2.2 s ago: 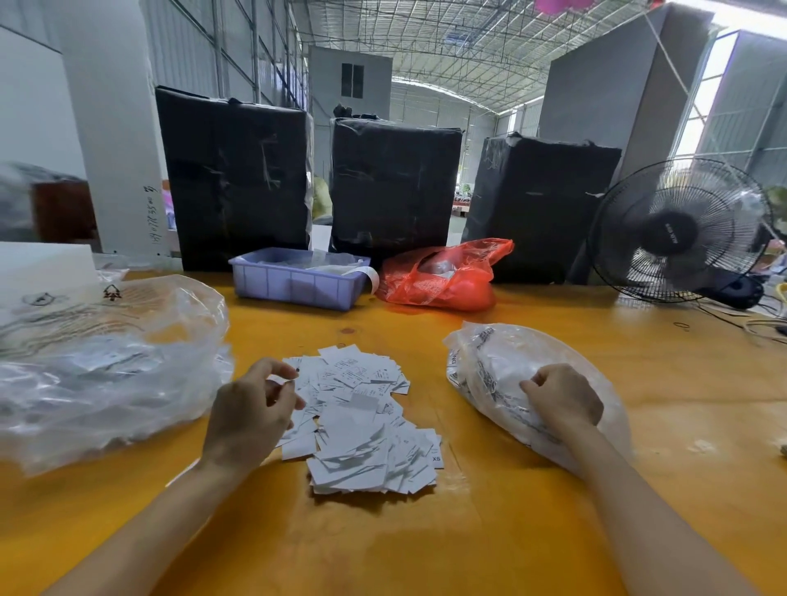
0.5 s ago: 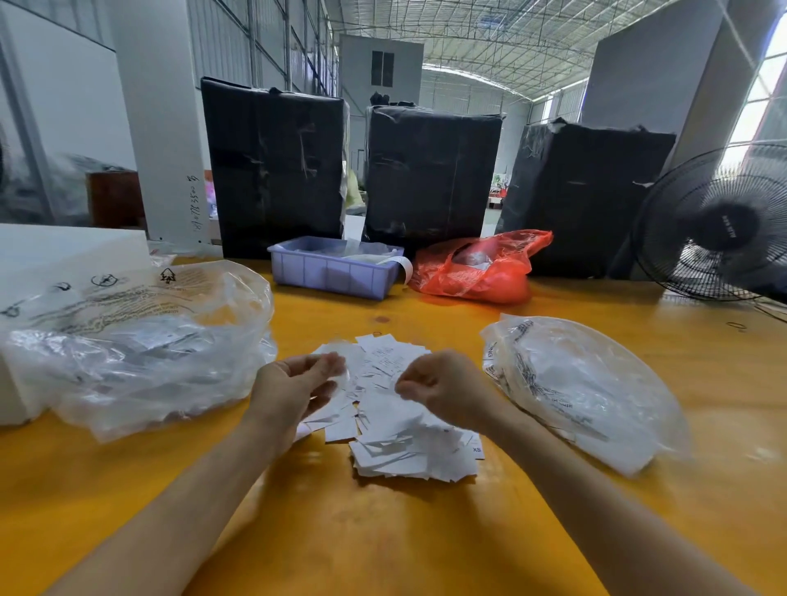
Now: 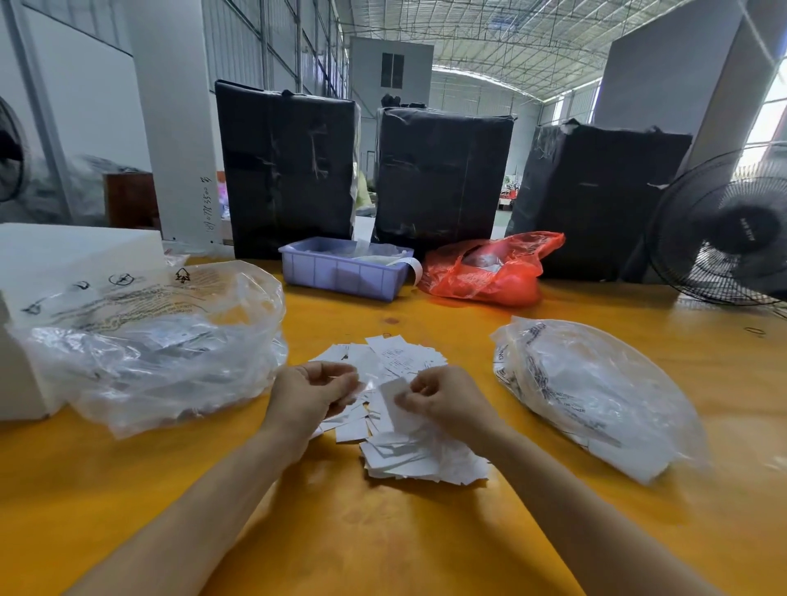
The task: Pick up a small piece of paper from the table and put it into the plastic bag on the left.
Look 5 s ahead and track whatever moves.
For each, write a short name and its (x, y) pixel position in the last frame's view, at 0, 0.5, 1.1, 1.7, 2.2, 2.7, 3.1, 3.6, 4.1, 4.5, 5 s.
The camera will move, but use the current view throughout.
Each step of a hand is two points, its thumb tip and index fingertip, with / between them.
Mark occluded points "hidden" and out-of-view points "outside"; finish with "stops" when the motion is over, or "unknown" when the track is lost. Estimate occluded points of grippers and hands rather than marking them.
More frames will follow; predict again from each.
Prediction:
small white paper tag: (401, 403) (443, 358) (422, 388) (419, 367) (432, 357) (436, 358) (430, 370) (430, 367) (425, 384) (425, 399) (413, 382)
left hand: (360, 378)/(354, 373) (377, 387)/(378, 377) (380, 382)/(392, 349) (398, 371)/(381, 348) (409, 411)/(401, 395) (403, 387)/(401, 386) (402, 393)/(406, 384) (407, 384)/(405, 391) (407, 387)/(408, 391) (410, 388)/(413, 394) (402, 386)/(404, 382)
right hand: (397, 398)/(404, 401) (432, 368)/(428, 365) (414, 369)/(400, 378) (410, 367)/(408, 380) (421, 357)/(421, 376) (422, 361)/(428, 356) (418, 373)/(422, 366) (418, 369)/(423, 364) (409, 388)/(413, 380) (411, 403)/(417, 381) (418, 379)/(429, 352)

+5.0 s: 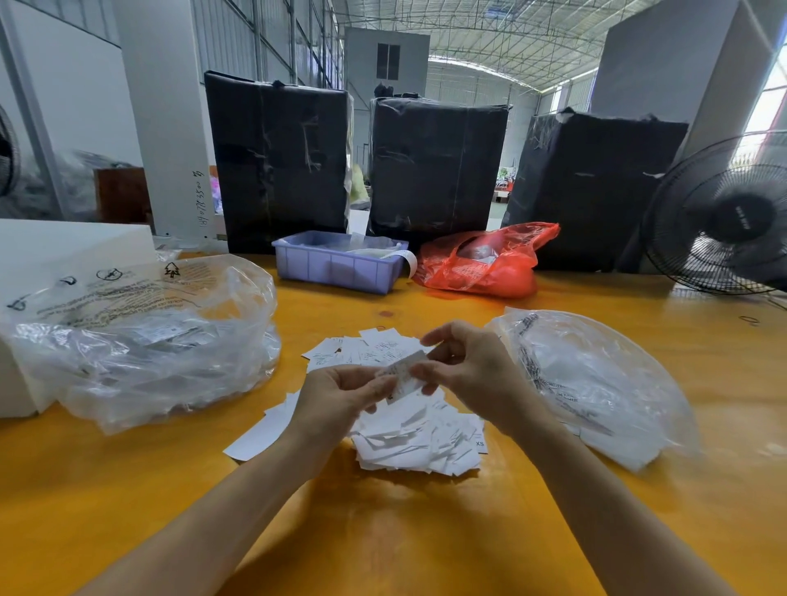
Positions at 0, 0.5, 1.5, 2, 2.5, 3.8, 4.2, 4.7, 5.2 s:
small white paper tag: (405, 374) (376, 392) (379, 360) hidden hidden hidden hidden hidden hidden
left hand: (394, 378)/(396, 374) (389, 377)/(383, 372) (369, 374)/(364, 364) (141, 276)/(128, 263) (256, 301)/(245, 269) (382, 365)/(375, 370) (364, 378)/(345, 354) (365, 345)/(369, 353) (380, 348)/(391, 360)
right hand: (409, 371)/(421, 343) (398, 369)/(388, 362) (422, 354)/(424, 349) (562, 384)/(583, 383) (595, 363)/(611, 380) (423, 423)/(430, 402) (411, 423)/(363, 409) (411, 377)/(407, 386) (412, 372)/(410, 379)

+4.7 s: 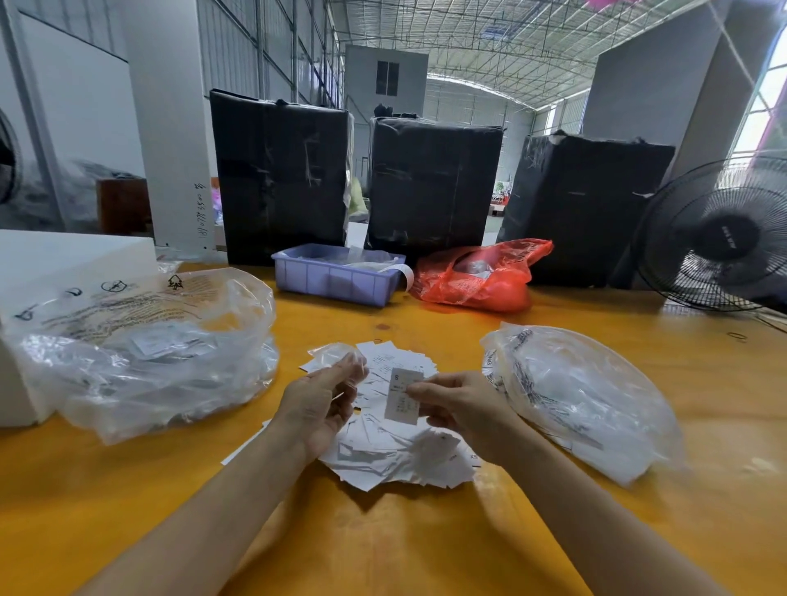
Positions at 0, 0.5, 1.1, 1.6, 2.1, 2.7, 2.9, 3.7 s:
left hand: (363, 358)/(366, 366) (377, 361)/(387, 373) (392, 369)/(399, 384) (395, 371)/(401, 388) (406, 369)/(421, 379) (417, 369)/(427, 368) (396, 381)/(403, 388) (399, 378)/(408, 382)
right hand: (406, 391)/(403, 399) (408, 386)/(406, 393) (406, 385)/(407, 395) (408, 383)/(408, 391) (391, 402)/(422, 350) (418, 390)/(421, 370) (423, 383)/(429, 366) (401, 371)/(380, 394)

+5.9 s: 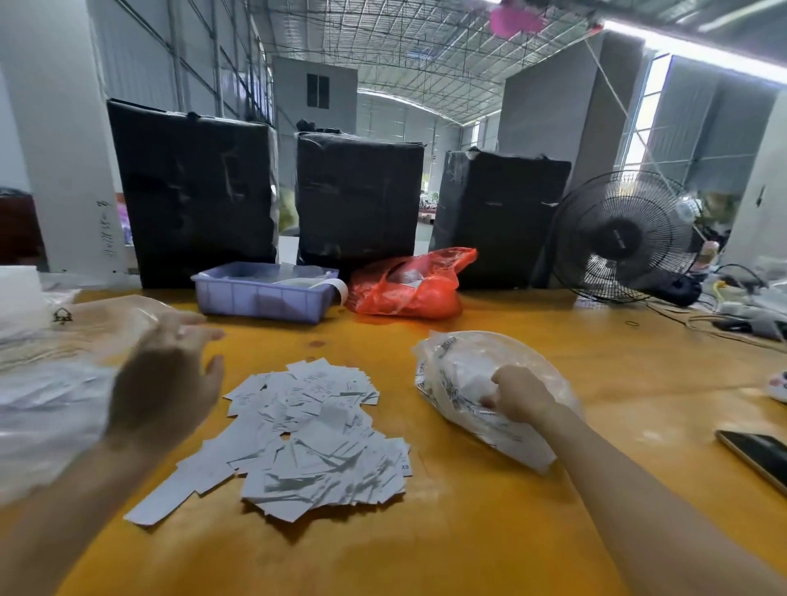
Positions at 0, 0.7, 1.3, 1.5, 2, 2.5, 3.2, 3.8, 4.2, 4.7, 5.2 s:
left hand: (200, 364)/(199, 342) (305, 416)/(306, 406) (325, 419)/(325, 407) (329, 388)/(332, 393) (320, 413)/(322, 418) (317, 422)/(315, 419) (307, 407)/(298, 397) (276, 386)/(264, 396) (270, 400)/(261, 399) (272, 401)/(267, 394) (276, 399)/(273, 397)
right hand: (481, 395)/(496, 386) (492, 400)/(499, 390) (502, 363)/(504, 363) (377, 390)/(390, 366) (325, 415)/(321, 418) (331, 400)/(329, 402) (308, 425)/(315, 431) (323, 399)/(317, 400) (302, 432)/(334, 426) (314, 433)/(348, 439) (348, 417)/(363, 440)

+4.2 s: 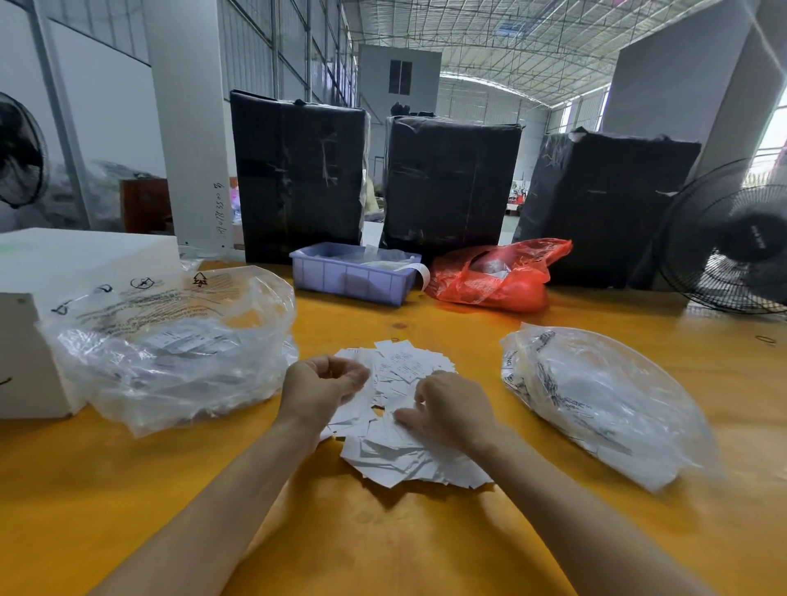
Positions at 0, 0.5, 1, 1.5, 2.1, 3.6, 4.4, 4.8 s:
small white paper tag: hidden hidden hidden hidden (424, 380) (427, 406) (435, 380) (430, 388)
left hand: (368, 372)/(361, 370) (369, 374)/(366, 366) (373, 372)/(371, 370) (375, 375)/(375, 373) (398, 385)/(392, 386) (413, 391)/(415, 397) stops
right hand: (393, 407)/(422, 406) (404, 409)/(439, 421) (439, 399)/(452, 424) (384, 423)/(411, 407) (428, 387)/(423, 377) (420, 401)/(415, 391) (435, 374)/(439, 369) (430, 382)/(433, 378)

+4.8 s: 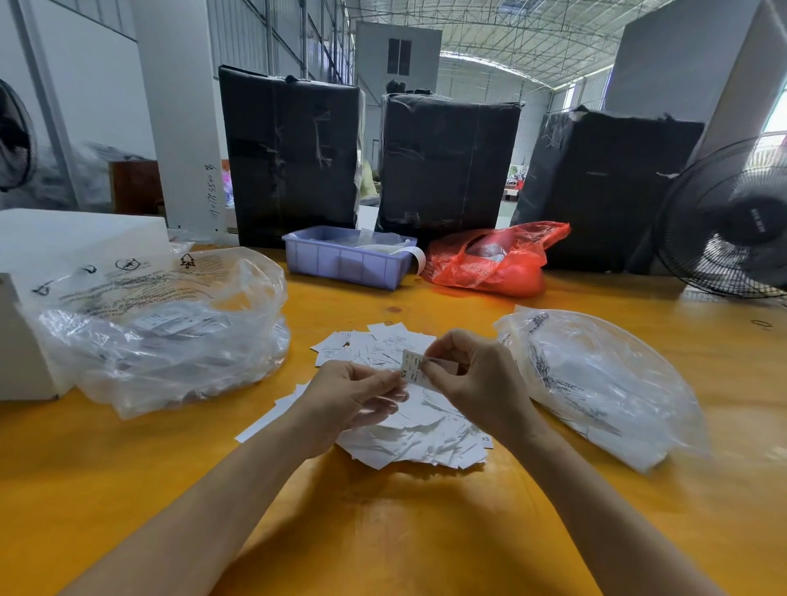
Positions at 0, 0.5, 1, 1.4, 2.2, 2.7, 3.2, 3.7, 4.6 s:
small white paper tag: (421, 370) (417, 396) (427, 380) (426, 377) (419, 399) (423, 418) (420, 427) (421, 413) (382, 391)
left hand: (402, 372)/(408, 385) (411, 379)/(416, 395) (404, 380)/(408, 392) (402, 376)/(409, 387) (409, 384)/(417, 398) (422, 388)/(424, 415) (421, 388)/(417, 422) (408, 414)/(415, 384) (388, 356)/(401, 378)
right hand: (421, 363)/(424, 360) (409, 389)/(420, 388) (421, 374)/(423, 371) (423, 370)/(425, 369) (412, 396)/(421, 389) (407, 415)/(412, 375) (413, 434)/(405, 371) (411, 427)/(411, 363) (392, 382)/(387, 363)

